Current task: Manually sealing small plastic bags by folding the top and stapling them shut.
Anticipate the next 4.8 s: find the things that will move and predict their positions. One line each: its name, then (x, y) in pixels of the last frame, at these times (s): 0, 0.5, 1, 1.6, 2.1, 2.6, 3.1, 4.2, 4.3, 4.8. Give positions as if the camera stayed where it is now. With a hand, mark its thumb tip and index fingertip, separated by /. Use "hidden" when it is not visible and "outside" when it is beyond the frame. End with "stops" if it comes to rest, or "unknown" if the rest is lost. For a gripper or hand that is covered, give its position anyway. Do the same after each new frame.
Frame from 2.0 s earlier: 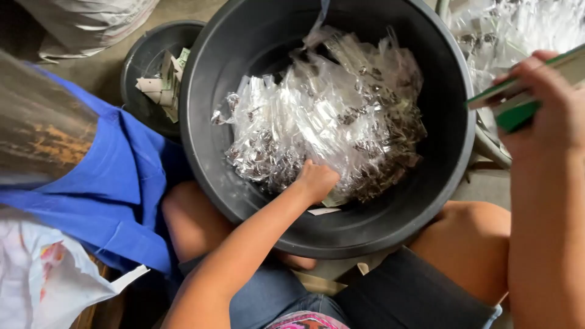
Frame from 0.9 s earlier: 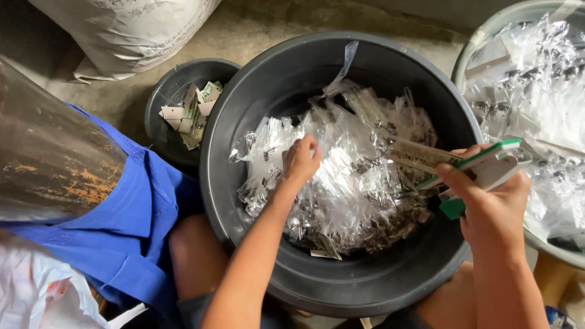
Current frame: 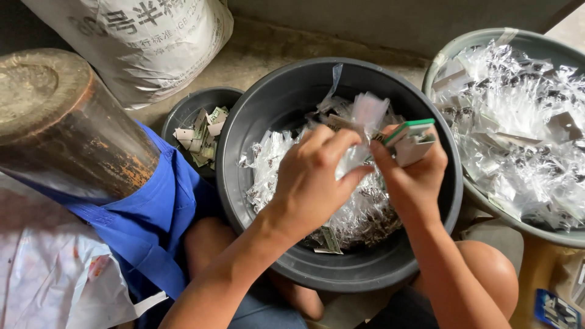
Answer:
green and white stapler: (409, 142) (433, 156) (447, 148) (412, 135) (450, 143) (405, 149) (420, 133) (375, 143) (374, 153) (427, 142)
printed cardboard label: (352, 127) (375, 148) (359, 168) (351, 140) (404, 137) (364, 145) (358, 132) (350, 178) (351, 187) (369, 137)
bunch of small clear plastic bags: (361, 137) (366, 171) (361, 192) (351, 169) (389, 153) (365, 164) (356, 153) (353, 200) (358, 207) (360, 161)
left hand: (368, 175)/(359, 145) (381, 184)/(389, 154) (360, 170)/(357, 168) (356, 147)/(349, 138) (294, 183)/(296, 188) (316, 119)/(305, 120) (353, 143)/(317, 113) (359, 189)/(351, 179) (361, 196)/(354, 189) (349, 145)/(357, 138)
right hand: (372, 143)/(386, 135) (393, 162)/(414, 149) (438, 127)/(445, 128) (374, 129)/(383, 125) (419, 141)/(428, 137) (381, 150)/(399, 147) (378, 139)/(400, 128) (358, 127)/(364, 150) (357, 139)/(366, 162) (397, 145)/(402, 136)

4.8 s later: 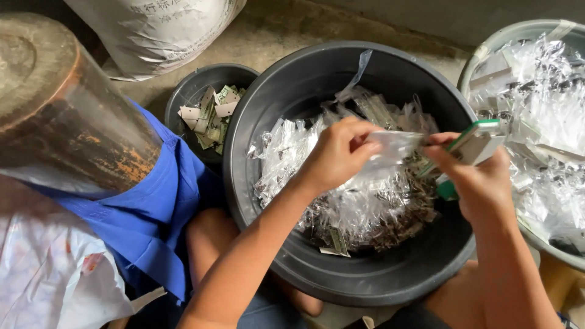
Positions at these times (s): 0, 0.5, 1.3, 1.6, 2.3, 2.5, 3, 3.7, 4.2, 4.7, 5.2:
green and white stapler: (464, 151) (492, 158) (496, 161) (454, 163) (481, 174) (477, 175) (466, 153) (452, 140) (434, 136) (441, 143) (447, 144)
printed cardboard label: (398, 139) (440, 138) (435, 146) (395, 150) (423, 159) (403, 167) (377, 161) (379, 165) (379, 180) (389, 170) (389, 170)
bunch of small clear plastic bags: (384, 164) (415, 161) (417, 163) (384, 170) (406, 195) (392, 217) (371, 221) (365, 212) (387, 223) (380, 204) (373, 206)
left hand: (375, 147)/(384, 140) (422, 147)/(428, 131) (319, 119)/(315, 118) (355, 99)/(347, 90) (431, 173)/(452, 126) (429, 181)/(437, 172) (385, 170)/(385, 140) (388, 174)/(383, 167) (403, 181)/(393, 173) (375, 178)/(371, 177) (371, 181)/(366, 179)
right hand: (428, 151)/(435, 141) (454, 158)/(472, 150) (458, 156)/(469, 155) (409, 167)/(427, 157) (425, 169)/(452, 165) (414, 172)/(450, 169) (491, 131)/(478, 120) (462, 117)/(433, 129) (414, 112)/(416, 142) (434, 115)/(422, 141) (450, 123)/(436, 140)

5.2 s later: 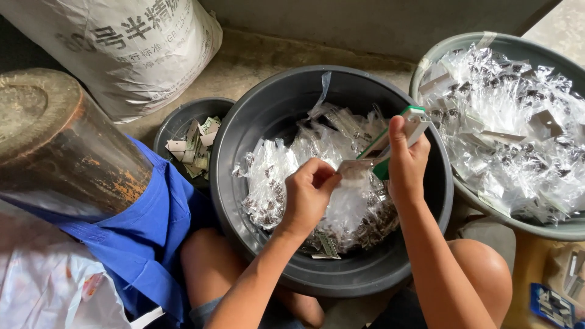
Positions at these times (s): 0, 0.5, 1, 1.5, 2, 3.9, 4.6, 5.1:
green and white stapler: (398, 137) (380, 140) (397, 166) (375, 170) (394, 169) hidden (370, 166) (406, 151)
printed cardboard label: (356, 167) (349, 170) (354, 156) (342, 166) (351, 178) hidden hidden hidden
printed cardboard label: (327, 244) (327, 244) (327, 244) hidden hidden (323, 249) (327, 190) (366, 170)
bunch of small clear plastic bags: (347, 201) (349, 206) (346, 181) (332, 201) (356, 213) hidden hidden hidden
left hand: (343, 179)/(337, 177) (345, 183)/(339, 179) (367, 198)/(331, 144) (342, 176)/(339, 158) (354, 184)/(354, 149) (315, 236)/(319, 245) (343, 173)/(335, 161) (275, 134)/(280, 139)
right hand: (396, 119)/(389, 136) (372, 120)/(370, 136) (368, 173)/(379, 166) (364, 177)/(373, 166) (367, 181)/(378, 175) (520, 171)/(521, 170) (350, 187)/(354, 174) (384, 166)/(398, 160)

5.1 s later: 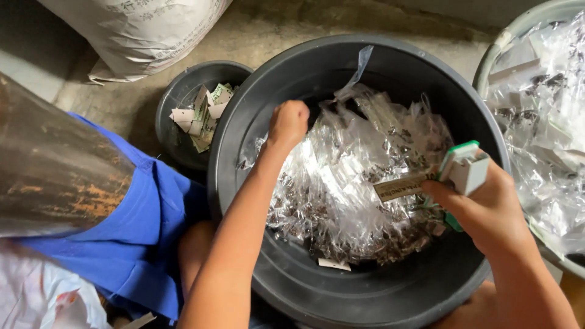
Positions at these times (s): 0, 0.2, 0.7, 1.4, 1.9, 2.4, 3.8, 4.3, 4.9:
green and white stapler: (463, 172) (487, 176) (467, 174) (464, 207) (467, 209) (433, 184) (441, 174) (510, 182) (480, 213)
printed cardboard label: (404, 186) (421, 179) (402, 166) (369, 189) (386, 209) (380, 218) (391, 170) (405, 173) (393, 207)
bunch of small clear plastic bags: hidden (277, 156) (322, 120) (370, 204) (362, 252) (376, 249) (387, 191) (398, 193) (365, 256)
left hand: (296, 118)/(302, 124) (291, 139)/(292, 147) (313, 106)/(310, 107) (391, 242)/(369, 184) (387, 224)/(408, 201) (399, 230)/(386, 215) (338, 117)/(323, 122) (401, 218)/(366, 146) (374, 221)/(380, 210)
right hand: (429, 186)/(448, 180) (450, 182)/(461, 173) (427, 180)/(447, 175) (405, 204)/(434, 193) (404, 203)/(435, 192) (434, 160)/(425, 175) (408, 177)/(434, 163) (447, 181)/(487, 171) (409, 203)/(437, 200)

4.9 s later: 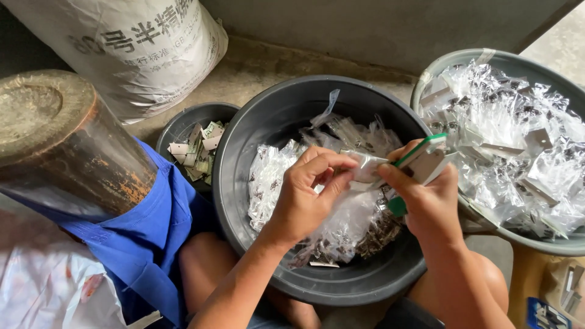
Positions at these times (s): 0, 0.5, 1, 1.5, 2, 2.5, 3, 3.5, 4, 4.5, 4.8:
green and white stapler: (419, 164) (388, 146) (424, 153) (456, 165) (450, 167) (409, 156) (420, 157) (415, 163) (398, 139) (392, 148) (398, 152)
printed cardboard label: (364, 166) (361, 172) (354, 181) (412, 160) (402, 165) (357, 148) (356, 149) (366, 162) (365, 173) (353, 173) (343, 164)
bunch of small clear plastic bags: (349, 206) (358, 205) (350, 203) (387, 173) (380, 180) (356, 169) (355, 181) (353, 196) (360, 207) (353, 203) (345, 196)
left hand: (352, 173)/(355, 164) (362, 184)/(357, 177) (349, 188)/(346, 185) (285, 133)/(292, 136) (278, 163)/(282, 162) (319, 113)/(314, 111) (380, 165)/(371, 107) (360, 172)/(369, 164) (371, 181)/(369, 170) (350, 179)/(344, 177) (336, 173)/(331, 171)
right hand: (375, 166)/(392, 162) (375, 130)/(372, 146) (399, 148)/(403, 149) (425, 168)/(438, 168) (419, 167)/(430, 162) (383, 160)/(397, 153) (379, 156)/(396, 150) (376, 167)/(397, 164) (378, 124)/(383, 142) (384, 125)/(383, 148) (418, 120)/(394, 137)

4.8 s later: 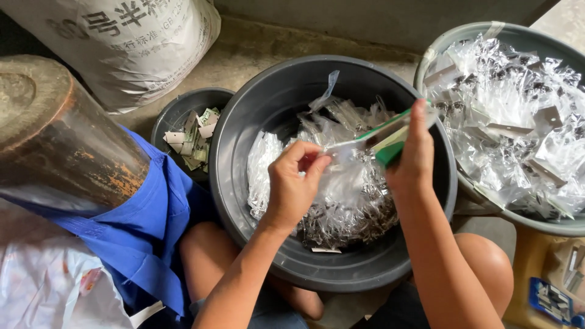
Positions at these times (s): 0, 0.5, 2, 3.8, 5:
green and white stapler: (398, 134) (387, 127) (395, 175) hidden (432, 142)
printed cardboard label: (340, 149) (356, 163) (356, 167) hidden hidden
printed cardboard label: (326, 249) (326, 249) (326, 249) (346, 172) (383, 133)
bunch of small clear plastic bags: (343, 183) (360, 196) (353, 107) hidden hidden
left hand: (333, 159)/(327, 157) (362, 169)/(355, 165) (356, 181)/(326, 95) (334, 185)/(335, 184) (285, 147)/(288, 148)
right hand: (420, 99)/(394, 119) (375, 105)/(377, 130) (370, 179)/(382, 171) (473, 146)/(474, 146) (405, 144)/(416, 139)

